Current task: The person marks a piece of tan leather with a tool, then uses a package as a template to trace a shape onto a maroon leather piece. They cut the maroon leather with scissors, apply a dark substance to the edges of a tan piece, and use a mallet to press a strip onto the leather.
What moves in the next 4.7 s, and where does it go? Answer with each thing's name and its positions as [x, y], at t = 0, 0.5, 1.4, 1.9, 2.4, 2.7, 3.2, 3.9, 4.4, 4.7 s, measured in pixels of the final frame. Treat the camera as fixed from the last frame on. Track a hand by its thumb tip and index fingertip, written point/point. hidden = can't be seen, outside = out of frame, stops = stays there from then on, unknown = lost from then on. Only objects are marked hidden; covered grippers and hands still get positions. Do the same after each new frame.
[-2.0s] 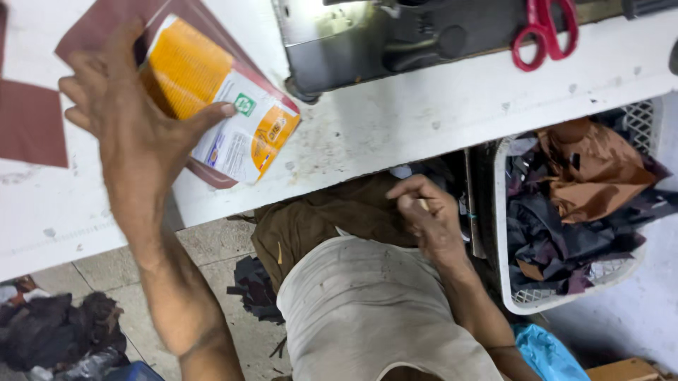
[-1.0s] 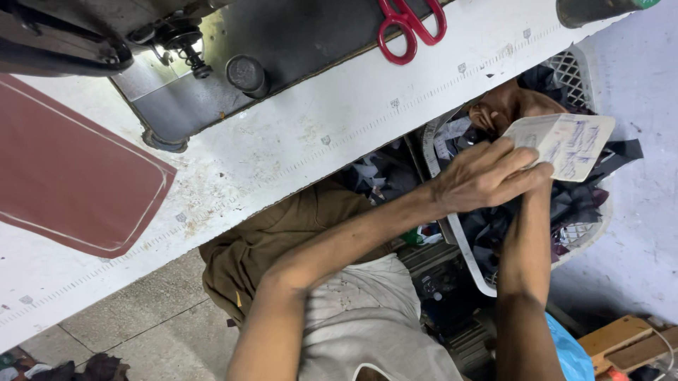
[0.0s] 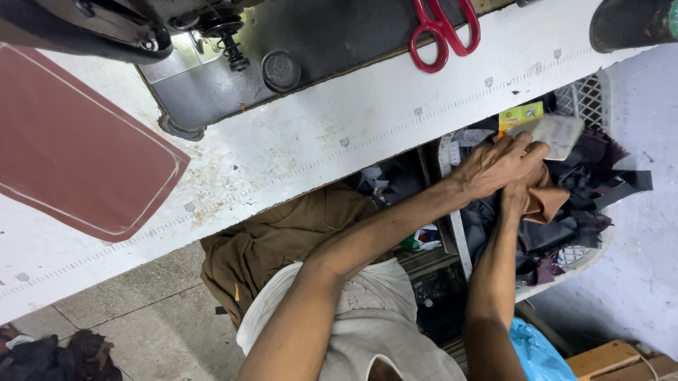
orange and white package template: [549, 135] [527, 111] hidden hidden hidden hidden hidden hidden hidden hidden
maroon leather piece with tan back: [79, 150] [79, 150] [79, 150] [79, 150] [83, 157] [137, 185] [160, 175] [166, 175] stops
red-handled scissors: [442, 26] [442, 26] [442, 26] [432, 67] [424, 105] [418, 129] [267, 245] [279, 233] [313, 227] [342, 227]
crumpled brown leather scrap: [542, 199] [526, 191] [410, 201] stops
left hand: [549, 150]/[553, 134] [490, 125]/[484, 131] outside/[452, 380] outside [165, 191]/[155, 177] [246, 213]/[238, 203] [266, 223]/[268, 211] [274, 221]/[275, 210] [281, 220]/[279, 212] [220, 251]/[214, 251]
right hand: [516, 137]/[544, 123] [481, 128]/[481, 120] [471, 110]/[476, 104] [491, 158]/[490, 153] [443, 116]/[456, 125] [453, 144]/[462, 163] [337, 282]/[330, 264] [347, 270]/[358, 257] [373, 256]/[392, 251] [389, 254]/[406, 255]

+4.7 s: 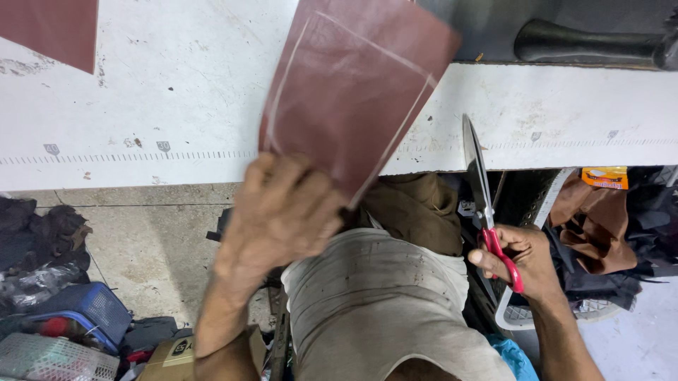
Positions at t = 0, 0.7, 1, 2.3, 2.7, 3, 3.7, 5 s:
maroon leather piece with tan back: [355, 97] [318, 99] [322, 95] [322, 89] [340, 112] [309, 107] [232, 94] [160, 107]
red-handled scissors: [487, 217] [496, 197] [501, 202] [504, 195] [508, 198] [488, 214] [396, 227] [446, 213]
left hand: [340, 193]/[334, 190] [397, 142]/[401, 118] [399, 140]/[402, 119] [399, 141]/[404, 120] [349, 63]/[383, 5] unknown
right hand: [472, 252]/[485, 259] [504, 251]/[534, 242] [524, 258]/[530, 247] [500, 236]/[534, 226] [501, 242]/[533, 241] [475, 249]/[486, 254] [415, 276]/[424, 249] [446, 261]/[446, 243]

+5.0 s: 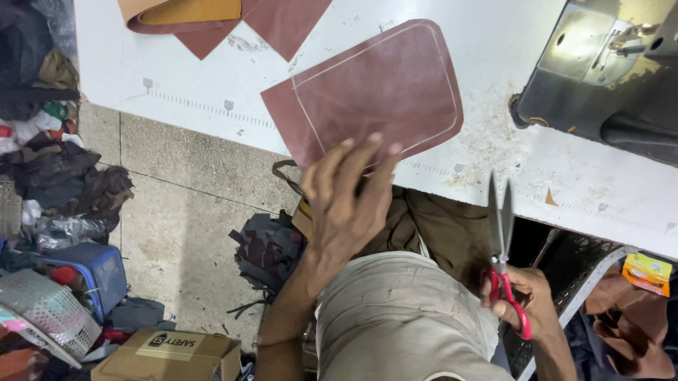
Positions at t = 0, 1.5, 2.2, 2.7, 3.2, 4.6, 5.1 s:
maroon leather piece with tan back: [366, 101] [407, 135] [407, 134] [415, 134] [381, 124] outside [422, 130]
red-handled scissors: [500, 262] [473, 204] [498, 210] [533, 248] outside outside outside
left hand: [381, 169]/[373, 152] [430, 185]/[449, 166] [434, 182]/[448, 165] [429, 153]/[419, 121] [363, 107]/[352, 102] [356, 66]/[372, 30] [466, 213]/[473, 164]
right hand: [490, 308]/[489, 294] [450, 236]/[453, 247] [490, 245]/[493, 261] [524, 284]/[528, 283] outside [371, 261]/[352, 209] unknown

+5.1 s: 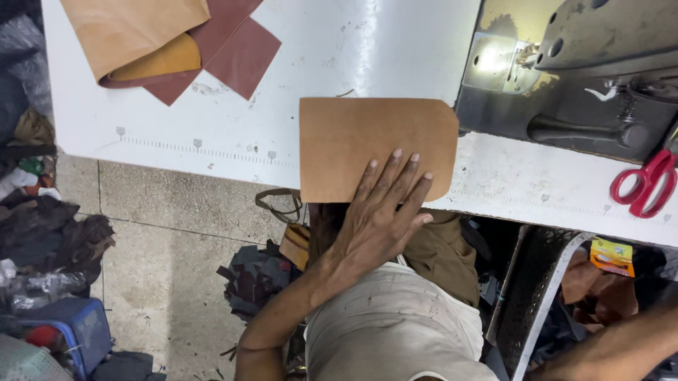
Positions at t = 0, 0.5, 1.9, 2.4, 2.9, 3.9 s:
maroon leather piece with tan back: [377, 148] [382, 153] [373, 135] [373, 135] [367, 127] [369, 126]
glue brush: hidden hidden hidden [659, 227] [471, 126] [445, 87]
left hand: [427, 218]/[425, 173] [416, 199]/[427, 169] [558, 222]/[579, 161] [513, 210]/[541, 164] [301, 140]/[303, 105] [302, 144]/[304, 107]

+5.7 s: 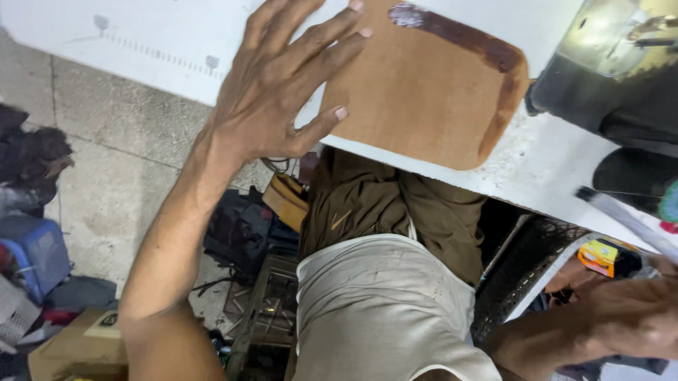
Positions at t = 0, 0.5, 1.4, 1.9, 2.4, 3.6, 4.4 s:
maroon leather piece with tan back: [424, 83] [427, 74] [426, 89] [423, 88] [417, 91] stops
glue brush: hidden [414, 153] [452, 183] [525, 190] [490, 212] [548, 116] [550, 118]
left hand: [344, 103]/[361, 36] [336, 99]/[362, 45] [329, 105]/[353, 53] [331, 105]/[353, 41] [332, 107]/[353, 44] [329, 109]/[351, 47] [325, 110]/[354, 44]

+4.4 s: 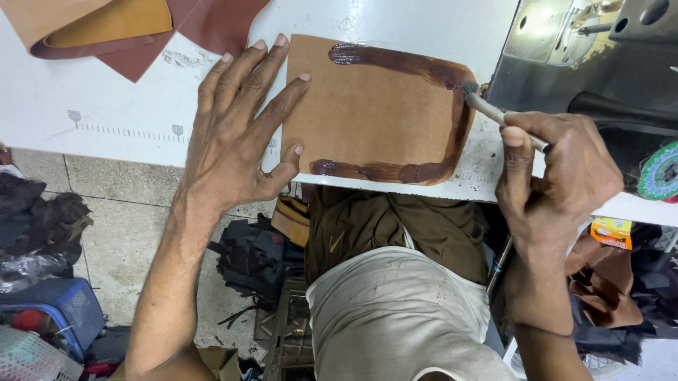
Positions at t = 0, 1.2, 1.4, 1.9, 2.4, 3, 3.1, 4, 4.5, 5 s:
maroon leather piece with tan back: [378, 111] [362, 110] [373, 108] [377, 107] [376, 108] [369, 114] [370, 114] [391, 112] [386, 114] [392, 105]
glue brush: [506, 120] [367, 67] [421, 76] [481, 193] [482, 219] [503, 145] [496, 164] [433, 129] [389, 105] [363, 187]
left hand: [295, 146]/[307, 83] [298, 143]/[302, 76] [297, 144]/[302, 77] [295, 144]/[301, 80] [293, 144]/[298, 80] [293, 143]/[295, 85] [293, 144]/[296, 85] [305, 133]/[306, 84] stops
right hand: [520, 134]/[526, 138] [382, 82]/[387, 71] [440, 88]/[443, 77] [508, 200]/[508, 196] [503, 199]/[502, 201] [516, 158]/[524, 161] [506, 187]/[516, 188] unknown

